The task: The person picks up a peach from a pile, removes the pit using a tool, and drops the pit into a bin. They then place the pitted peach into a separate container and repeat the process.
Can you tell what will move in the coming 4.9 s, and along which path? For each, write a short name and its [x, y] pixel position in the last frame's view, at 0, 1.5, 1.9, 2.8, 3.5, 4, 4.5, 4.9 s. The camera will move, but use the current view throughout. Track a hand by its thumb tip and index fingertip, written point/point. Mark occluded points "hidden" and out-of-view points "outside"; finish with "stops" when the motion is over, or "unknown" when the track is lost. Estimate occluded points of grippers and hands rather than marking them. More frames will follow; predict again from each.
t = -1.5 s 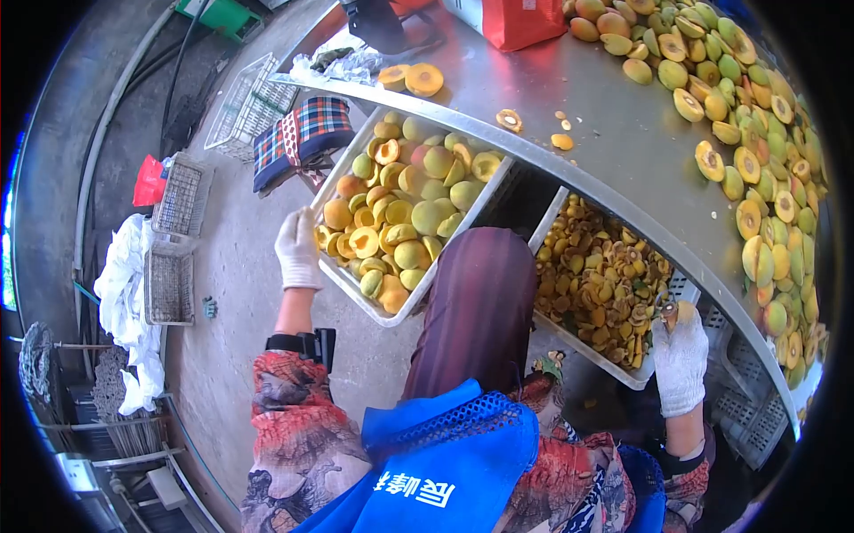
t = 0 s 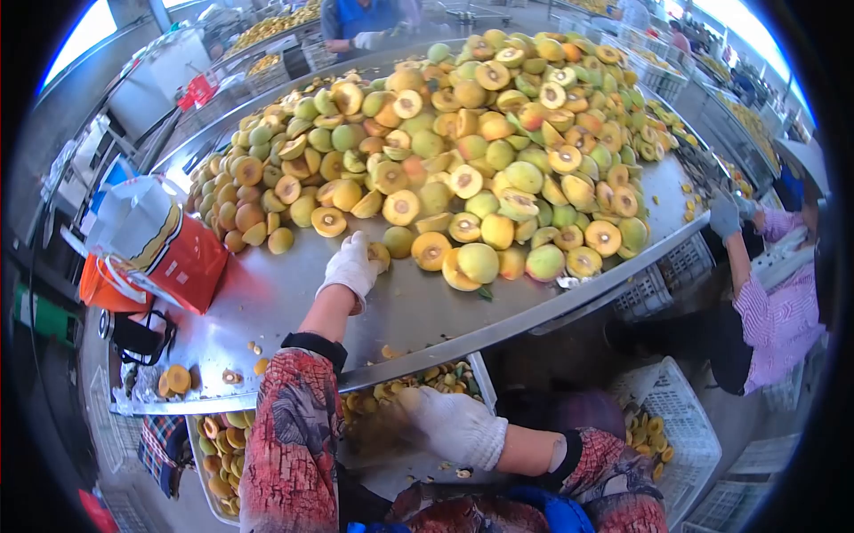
metal pitting tool: hidden [425, 398] [410, 407] [417, 449] [422, 447] [431, 447] [428, 413] [424, 412]
yellow peach half: [376, 257] [399, 403] [410, 423] [430, 428] [431, 429] [432, 430] [326, 427] hidden
left hand: [379, 264]/[362, 240] [336, 362]/[384, 355] [349, 393]/[397, 381] [411, 412]/[429, 412] [456, 423]/[442, 424] [441, 401]/[442, 417] [272, 374]/[328, 383] [172, 445]/[183, 447]
right hand: [407, 423]/[405, 410] [421, 417]/[423, 389] [417, 437]/[409, 407] [417, 471]/[411, 443] [418, 478]/[407, 450] [432, 481]/[427, 481] [446, 417]/[446, 411] [436, 426]/[431, 412]

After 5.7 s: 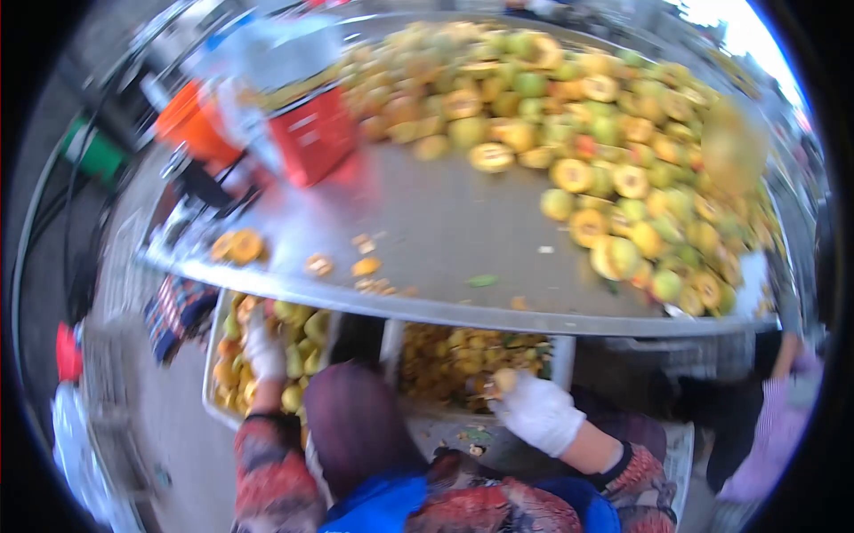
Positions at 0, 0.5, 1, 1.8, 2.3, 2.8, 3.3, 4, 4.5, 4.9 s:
metal pitting tool: [498, 385] hidden hidden [606, 355] [585, 361] [567, 395] [558, 397] [552, 403] [591, 399] [558, 384]
orange-yellow peach half: [588, 228] [588, 228] [594, 234] [590, 303] [606, 352] [605, 373] [600, 367] [576, 365] [607, 369] [595, 347]
left hand: [281, 323]/[260, 306] [585, 236]/[591, 198] [595, 241]/[589, 220] [580, 255]/[603, 267] [609, 317]/[618, 320] [621, 354]/[612, 354] [622, 379]/[611, 367] [593, 383]/[586, 375] [630, 367]/[612, 364] [599, 298]/[604, 319]
right hand: [494, 405]/[500, 393] [534, 414]/[525, 409] [546, 414]/[551, 406] [589, 382]/[611, 343] [574, 390]/[585, 358] [556, 422]/[563, 389] [550, 424]/[554, 392] [541, 430]/[532, 406] [587, 440]/[569, 433] [554, 404]/[557, 382]

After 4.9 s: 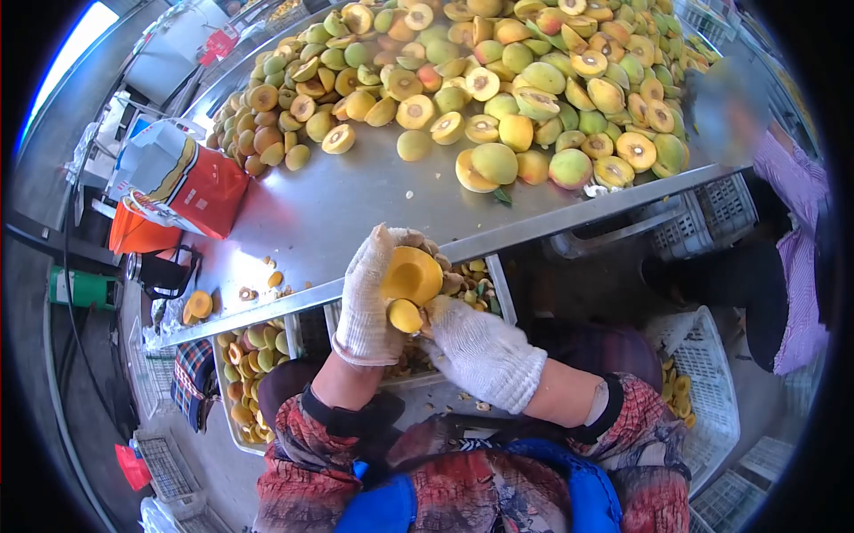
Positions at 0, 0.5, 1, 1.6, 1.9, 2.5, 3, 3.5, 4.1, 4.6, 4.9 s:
metal pitting tool: [422, 325] [447, 310] [415, 331] [397, 334] [389, 337] [433, 354] [455, 314] [441, 282] [446, 302] [445, 331] [433, 334]
orange-yellow peach half: [411, 276] [202, 326] hidden hidden hidden hidden hidden hidden hidden hidden hidden
green-skinned peach half: [494, 163] [494, 163] [494, 163] [494, 163] [494, 163] [506, 164] [401, 175] [404, 273] [422, 294] [419, 303] [423, 294]
left hand: [370, 228]/[416, 242] [165, 316]/[189, 300] [235, 337]/[233, 336] [282, 338]/[276, 331] [265, 338]/[249, 324] [519, 188]/[521, 132] [392, 138]/[408, 139] [369, 248]/[408, 234] [418, 270]/[434, 254] [427, 288]/[441, 266] [447, 295]/[459, 275]
right hand: [425, 347]/[421, 323] [454, 325]/[460, 312] [420, 352]/[417, 334] [397, 350]/[398, 337] [392, 348]/[402, 337] [453, 365]/[450, 357] [458, 342]/[459, 318] [446, 317]/[443, 287] [448, 337]/[447, 297] [441, 358]/[442, 322] [428, 367]/[430, 330]

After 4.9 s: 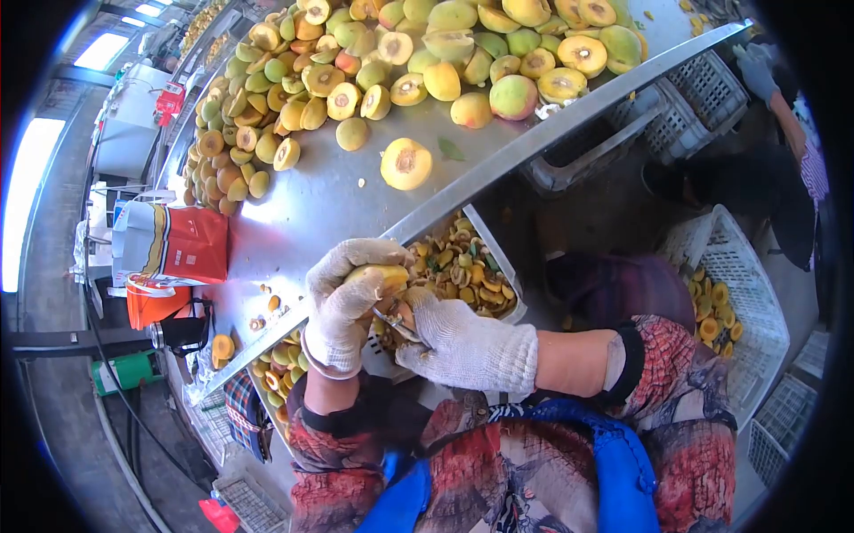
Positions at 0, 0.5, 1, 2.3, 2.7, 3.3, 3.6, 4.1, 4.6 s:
metal pitting tool: [399, 320] [387, 316] [392, 314] [407, 325] [388, 322] [386, 323] [389, 313] [395, 291] [405, 258]
yellow peach half: [406, 164] [406, 164] [406, 164] [406, 164] [406, 164] [406, 164] [406, 164] [419, 164] [371, 248]
left hand: [375, 284]/[394, 256] [377, 268]/[399, 258] [366, 255]/[391, 241] [252, 367]/[249, 368] [292, 349]/[291, 349] [246, 385]/[243, 381] [298, 218]/[276, 183] [431, 152]/[423, 133] [299, 219]/[355, 209]
right hand: [401, 355]/[397, 316] [386, 371]/[385, 364] [395, 336]/[396, 313] [410, 336]/[411, 325] [391, 333]/[395, 322] [388, 327]/[401, 327] [395, 328]/[406, 330] [441, 318]/[444, 314] [411, 291]/[409, 256]

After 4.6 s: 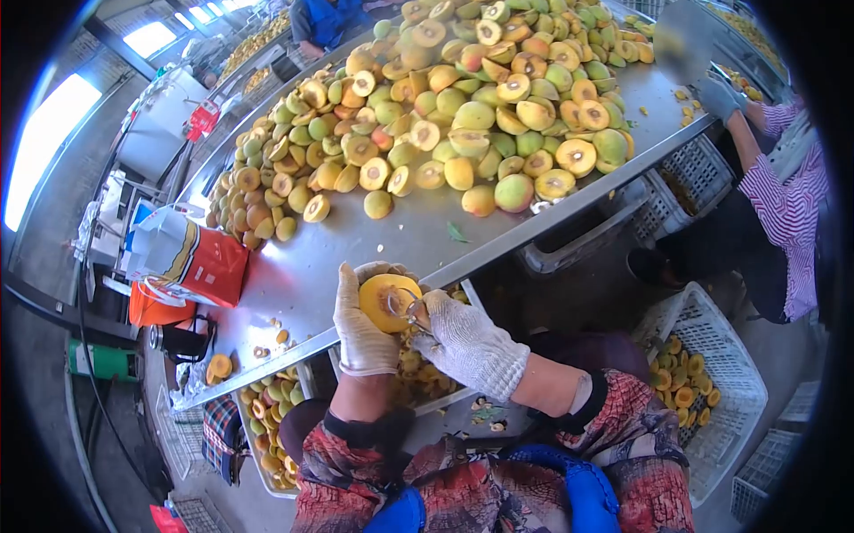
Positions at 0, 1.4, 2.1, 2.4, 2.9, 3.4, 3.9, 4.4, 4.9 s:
metal pitting tool: [415, 312] [408, 362] [399, 372] [398, 365] [400, 353] [410, 341] [425, 343] [423, 342] [372, 364]
yellow peach half: [390, 301] [391, 341] [389, 346] [388, 349] [395, 329] [388, 322] [344, 331] [223, 484] [265, 495]
left hand: [340, 268]/[383, 270] [369, 325]/[389, 311] [406, 337]/[413, 334] [395, 330]/[409, 325] [379, 307]/[402, 302] [362, 295]/[386, 295] [312, 308]/[336, 301] [199, 480]/[205, 474] [259, 490]/[259, 491]
right hand: [416, 337]/[418, 311] [402, 387]/[408, 359] [388, 402]/[392, 394] [395, 396]/[391, 399] [404, 373]/[404, 361] [410, 348]/[418, 341] [434, 350]/[442, 341] [428, 363]/[425, 345] [381, 388]/[379, 369]

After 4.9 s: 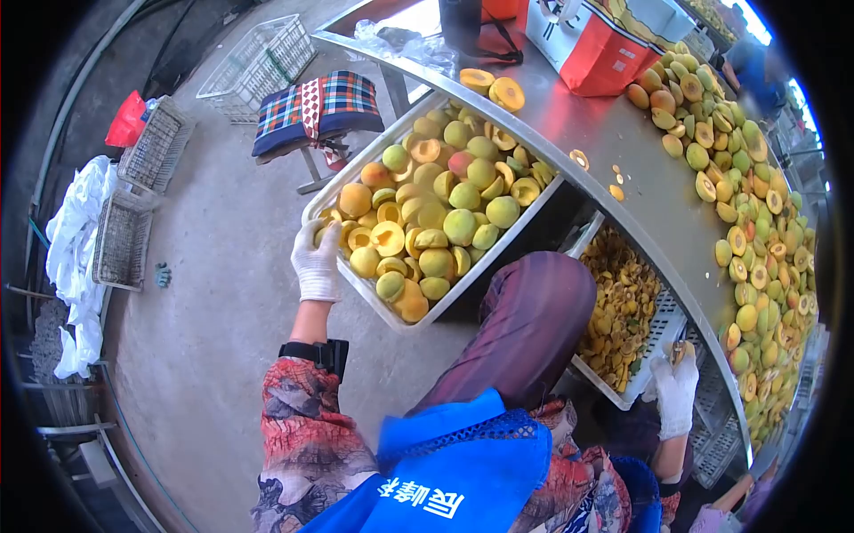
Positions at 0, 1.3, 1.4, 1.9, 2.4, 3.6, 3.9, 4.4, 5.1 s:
metal pitting tool: [681, 346] [678, 345] [685, 351] [709, 324] [742, 351] [707, 365] [716, 359] [700, 368] [701, 370]
small yellow-green peach half: [723, 252] [723, 252] [723, 252] [723, 252] [727, 251] [716, 351] [731, 351] [722, 356] [715, 357]
left hand: [335, 226]/[327, 223] [383, 204]/[362, 178] [375, 196]/[357, 173] [726, 222]/[738, 196] [740, 270]/[735, 245] [752, 334]/[727, 347] [758, 339]/[746, 344] [751, 351]/[733, 356] [737, 361]/[724, 362]
right hand: [662, 362]/[671, 348] [661, 358]/[677, 346] [668, 365]/[684, 353] [703, 339]/[706, 326] [738, 359]/[741, 351] [699, 376]/[708, 361] [704, 375]/[716, 357] [695, 379]/[700, 362] [699, 383]/[695, 364]

